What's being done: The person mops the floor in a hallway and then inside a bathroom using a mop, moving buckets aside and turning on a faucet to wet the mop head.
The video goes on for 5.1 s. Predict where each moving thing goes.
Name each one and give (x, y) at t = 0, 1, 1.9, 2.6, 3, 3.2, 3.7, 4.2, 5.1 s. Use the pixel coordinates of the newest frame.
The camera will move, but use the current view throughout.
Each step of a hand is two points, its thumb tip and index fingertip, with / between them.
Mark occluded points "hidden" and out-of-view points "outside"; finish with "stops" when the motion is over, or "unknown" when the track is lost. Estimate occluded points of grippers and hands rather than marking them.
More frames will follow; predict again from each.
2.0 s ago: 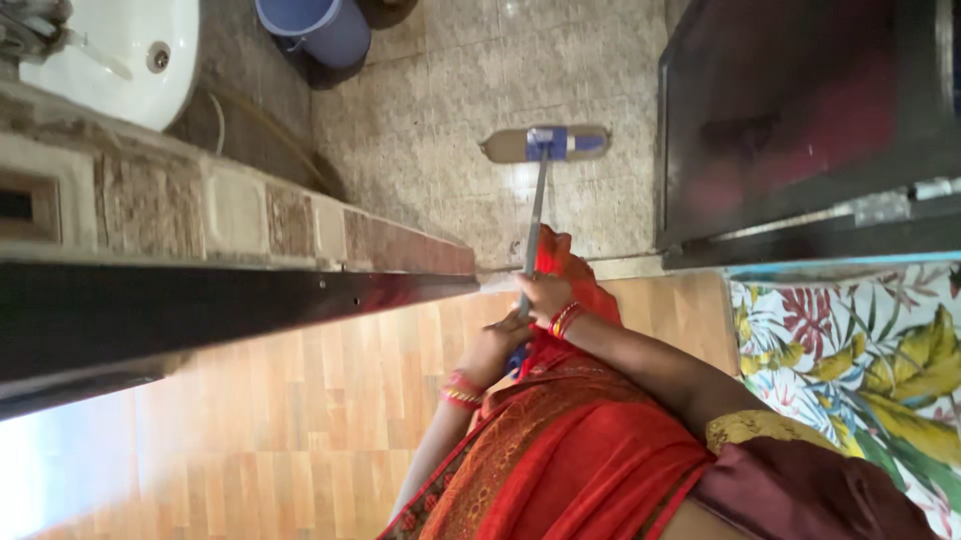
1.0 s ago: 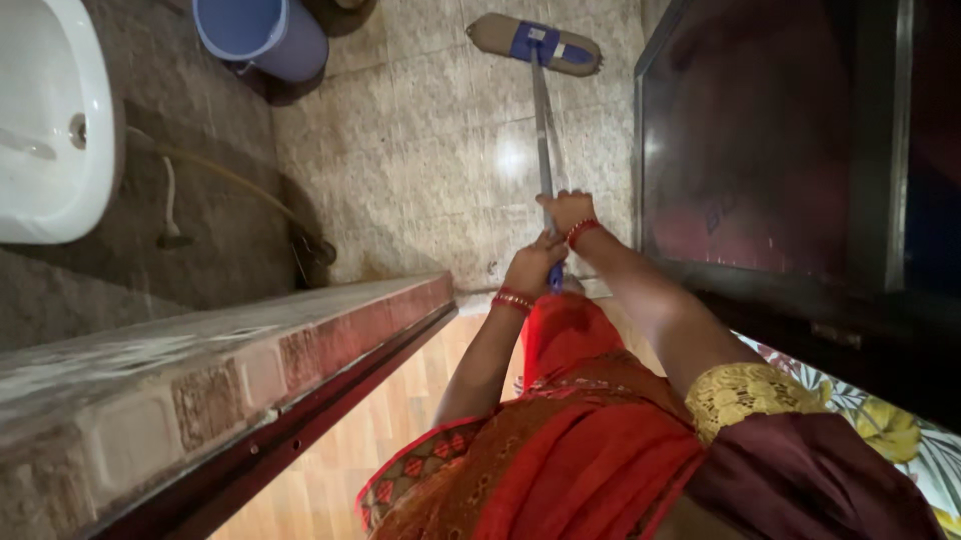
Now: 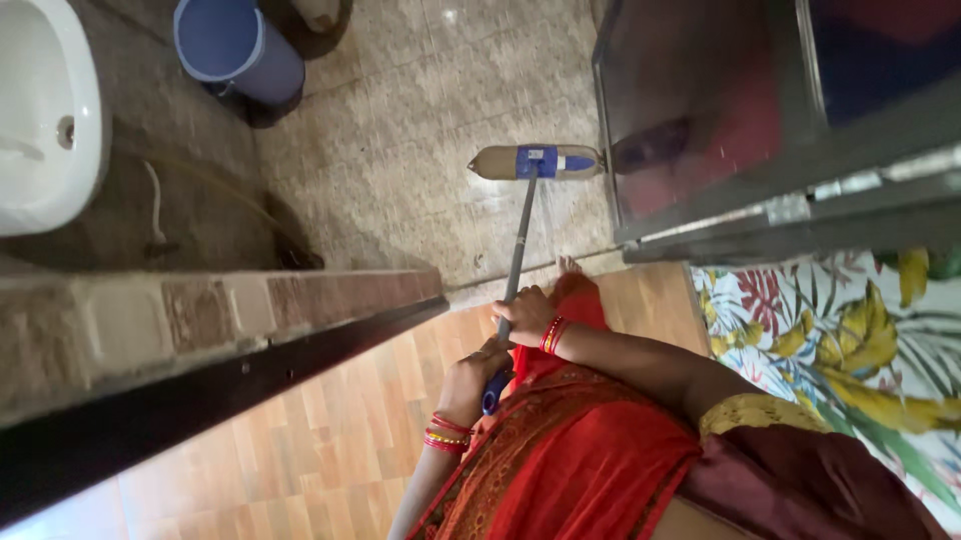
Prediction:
flat mop with grey pole and blue-brown head: (521, 240) (521, 206) (431, 169) (480, 213) (562, 264) (588, 270) (584, 250) (454, 160) (518, 212)
left hand: (505, 373)/(509, 362) (562, 334)/(554, 322) (490, 255)/(491, 238) (566, 297)/(554, 280) (682, 331)/(666, 312) (703, 317)/(697, 296) (707, 294)/(706, 282) (557, 190)/(560, 177) (652, 243)/(644, 216)
right hand: (495, 318)/(504, 315) (538, 281)/(538, 277) (468, 246)/(449, 208) (542, 280)/(515, 262) (686, 318)/(665, 298) (712, 353)/(711, 317) (718, 303)/(719, 284) (554, 190)/(558, 173) (656, 239)/(646, 230)

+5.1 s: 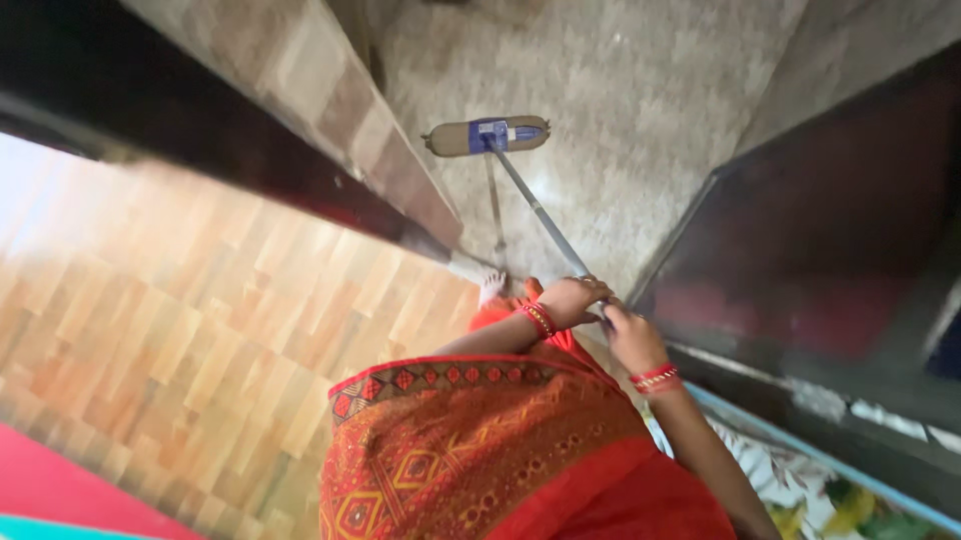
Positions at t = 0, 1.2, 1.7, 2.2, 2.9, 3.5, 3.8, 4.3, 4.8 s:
flat mop with grey pole and blue-brown head: (536, 206) (496, 119) (574, 230) (607, 291) (595, 123) (596, 252) (593, 336) (608, 246) (556, 155)
left hand: (598, 321)/(612, 297) (537, 203)/(536, 172) (624, 321)/(626, 302) (635, 427)/(638, 411) (589, 213)/(600, 191) (614, 347)/(619, 331) (615, 441)/(622, 434) (628, 344)/(642, 343) (563, 250)/(576, 228)
right hand: (604, 321)/(604, 308) (558, 220)/(556, 200) (660, 365)/(667, 337) (659, 498)/(674, 475) (595, 244)/(597, 223) (645, 420)/(643, 389) (627, 530)/(642, 506) (651, 389)/(670, 377) (581, 285)/(579, 268)

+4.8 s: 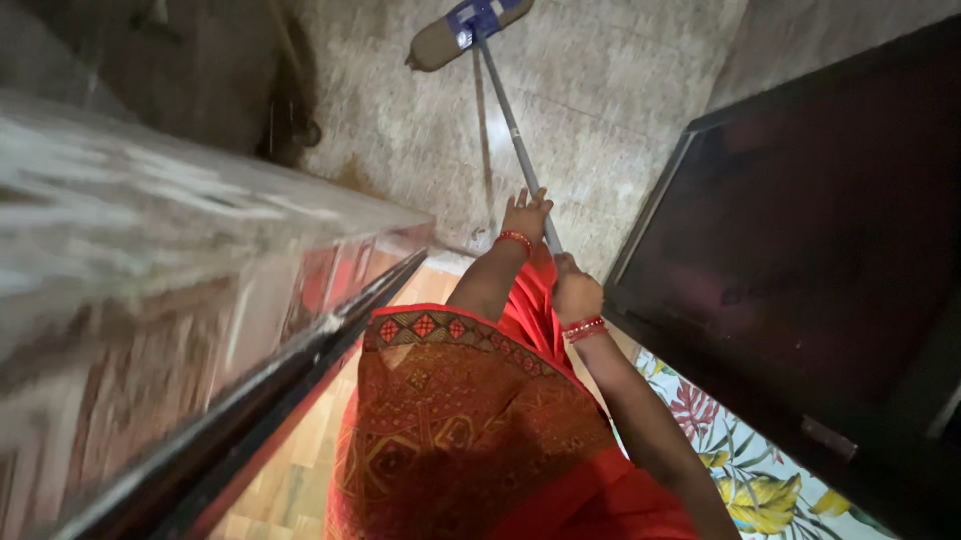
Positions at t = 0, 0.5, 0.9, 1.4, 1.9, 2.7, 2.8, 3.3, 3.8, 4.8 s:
flat mop with grey pole and blue-brown head: (514, 133) (542, 262) (548, 315) (478, 169) (495, 179) (600, 343) (600, 323) (603, 153) (615, 256) (633, 257)
left hand: (540, 230)/(550, 205) (598, 357)/(603, 338) (606, 412)/(607, 395) (530, 248)/(533, 229) (547, 275)/(550, 238) (611, 471)/(630, 458) (608, 452)/(622, 437) (615, 233)/(631, 213) (635, 352)/(659, 326) (634, 356)/(654, 347)
right hand: (563, 277)/(557, 258) (632, 441)/(627, 419) (632, 498)/(641, 480) (547, 291)/(555, 273) (564, 318)/(572, 299) outside/(642, 526) (623, 521)/(637, 500) (604, 294)/(622, 271) (643, 427)/(659, 400) (629, 417)/(653, 391)

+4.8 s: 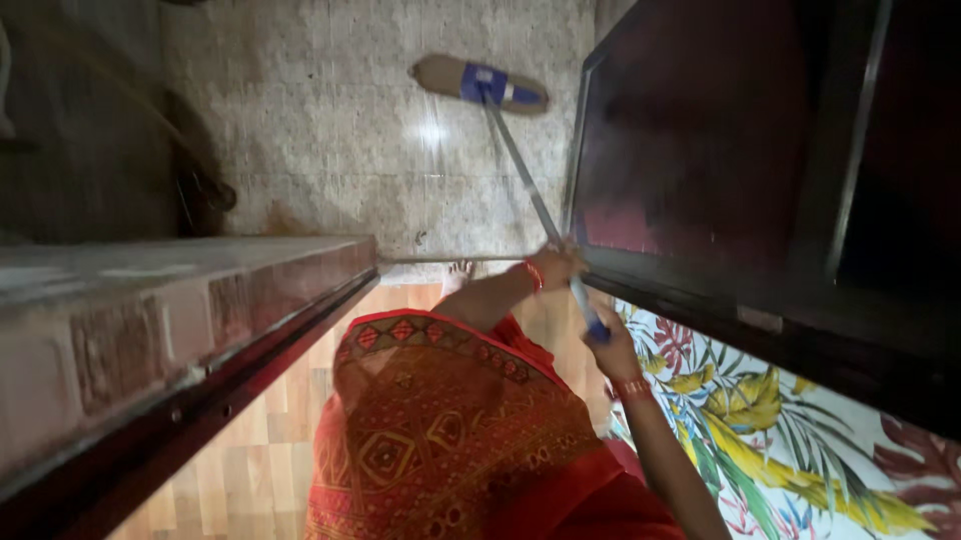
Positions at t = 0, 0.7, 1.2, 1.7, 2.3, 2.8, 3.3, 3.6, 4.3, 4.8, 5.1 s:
flat mop with grey pole and blue-brown head: (535, 195) (542, 205) (549, 309) (475, 223) (422, 184) (520, 274) (468, 226) (374, 169) (503, 264) (552, 298) (513, 182)
left hand: (573, 282)/(587, 267) (585, 291)/(592, 273) (616, 383)/(611, 365) (539, 289)/(540, 268) (494, 236)/(488, 222) (586, 323)/(597, 305) (533, 280)/(540, 246) (447, 230)/(439, 194) (579, 328)/(573, 295) (605, 381)/(625, 352) (560, 260)/(565, 228)
right hand: (584, 334)/(593, 302) (622, 352)/(608, 309) (663, 441)/(647, 411) (586, 332)/(565, 300) (537, 283)/(511, 259) (668, 385)/(652, 356) (598, 317)/(586, 289) (483, 257)/(475, 228) (630, 384)/(625, 355) (654, 449)/(649, 416) (592, 307)/(597, 284)

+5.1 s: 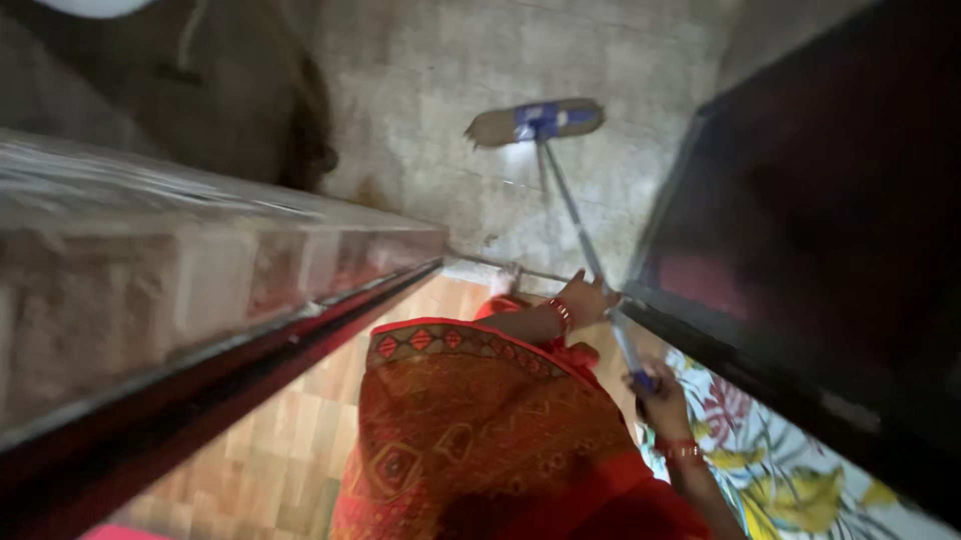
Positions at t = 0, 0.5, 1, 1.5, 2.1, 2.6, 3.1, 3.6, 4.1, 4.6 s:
flat mop with grey pole and blue-brown head: (581, 231) (572, 100) (574, 147) (605, 336) (585, 204) (572, 168) (608, 371) (617, 312) (624, 170) (593, 350)
left hand: (607, 321)/(621, 290) (624, 199)/(618, 155) (624, 244)/(625, 206) (649, 463)/(647, 444) (610, 300)/(617, 286) (603, 278)/(604, 234) (633, 515)/(628, 484) (619, 422)/(621, 409) (626, 248)/(631, 238) (628, 482)/(627, 458)
right hand: (629, 379)/(641, 357) (640, 220)/(643, 194) (641, 283)/(645, 254) outside/(688, 511) (625, 356)/(634, 328) (607, 310)/(617, 283) outside (627, 492)/(634, 474) (610, 303)/(626, 280) outside/(658, 514)

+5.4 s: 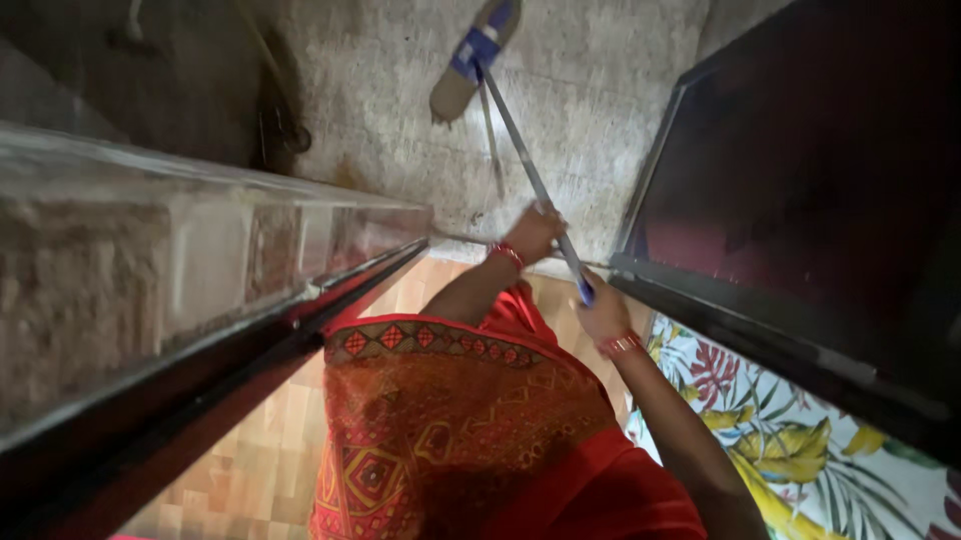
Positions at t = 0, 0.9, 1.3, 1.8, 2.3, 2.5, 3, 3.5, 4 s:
flat mop with grey pole and blue-brown head: (526, 158) (541, 276) (541, 272) (470, 139) (516, 201) (561, 292) (582, 322) (607, 120) (615, 212)
left hand: (558, 244)/(565, 231) (600, 356)/(608, 352) (587, 345)/(593, 339) (515, 217)/(500, 178) (563, 281)/(567, 237) (599, 384)/(625, 352) (593, 439)/(631, 424) (608, 231)/(629, 188) (619, 336)/(645, 303)
right hand: (577, 302)/(583, 265) (641, 444)/(641, 399) (626, 435)/(630, 397) (537, 264)/(542, 237) (593, 350)/(599, 321) (647, 479)/(652, 446) (609, 508)/(618, 478) (622, 248)/(635, 233) (650, 366)/(645, 345)

